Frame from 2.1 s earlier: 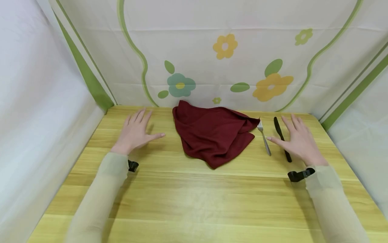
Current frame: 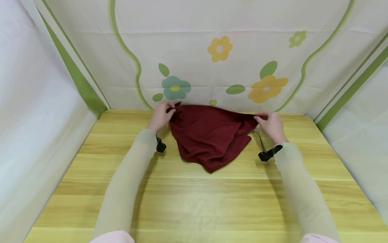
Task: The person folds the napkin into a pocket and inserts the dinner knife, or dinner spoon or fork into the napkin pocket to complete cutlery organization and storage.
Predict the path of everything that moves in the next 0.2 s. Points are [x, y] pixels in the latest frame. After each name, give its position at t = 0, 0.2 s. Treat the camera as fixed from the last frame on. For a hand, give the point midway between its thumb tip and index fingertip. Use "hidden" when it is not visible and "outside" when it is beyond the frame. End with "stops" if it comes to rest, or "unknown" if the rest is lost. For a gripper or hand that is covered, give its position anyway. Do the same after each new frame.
right hand: [256, 116] [263, 110]

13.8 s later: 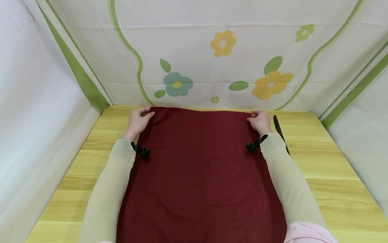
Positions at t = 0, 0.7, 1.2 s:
right hand: [251, 115] [248, 112] [250, 106]

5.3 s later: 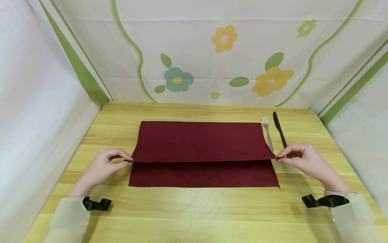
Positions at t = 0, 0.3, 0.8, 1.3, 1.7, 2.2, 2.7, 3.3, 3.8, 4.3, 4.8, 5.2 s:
dark red cloth napkin: [203, 154] [203, 154] [204, 152] [203, 137] [203, 136] [202, 138] [202, 138] [203, 139] [203, 138] [200, 143] [198, 145] [198, 145]
left hand: [130, 163] [134, 172] [139, 172] [141, 153] [139, 152] [138, 160] [136, 157] [141, 161] [141, 161] [137, 165] [132, 132] [136, 121]
right hand: [280, 160] [275, 173] [266, 171] [261, 153] [265, 154] [269, 162] [269, 160] [267, 165] [266, 164] [264, 169] [269, 140] [265, 123]

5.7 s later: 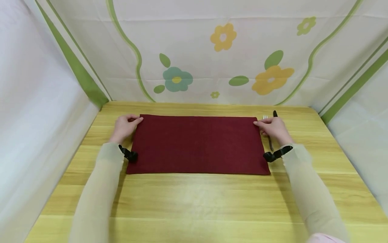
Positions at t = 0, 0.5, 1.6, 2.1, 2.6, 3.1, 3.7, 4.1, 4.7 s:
left hand: [139, 118] [138, 112] [133, 112] [172, 112] [210, 122] [232, 120] [243, 119] [245, 118] [250, 119]
right hand: [257, 124] [257, 115] [250, 116] [254, 123] [262, 143] [265, 158] [265, 164] [264, 163] [261, 165]

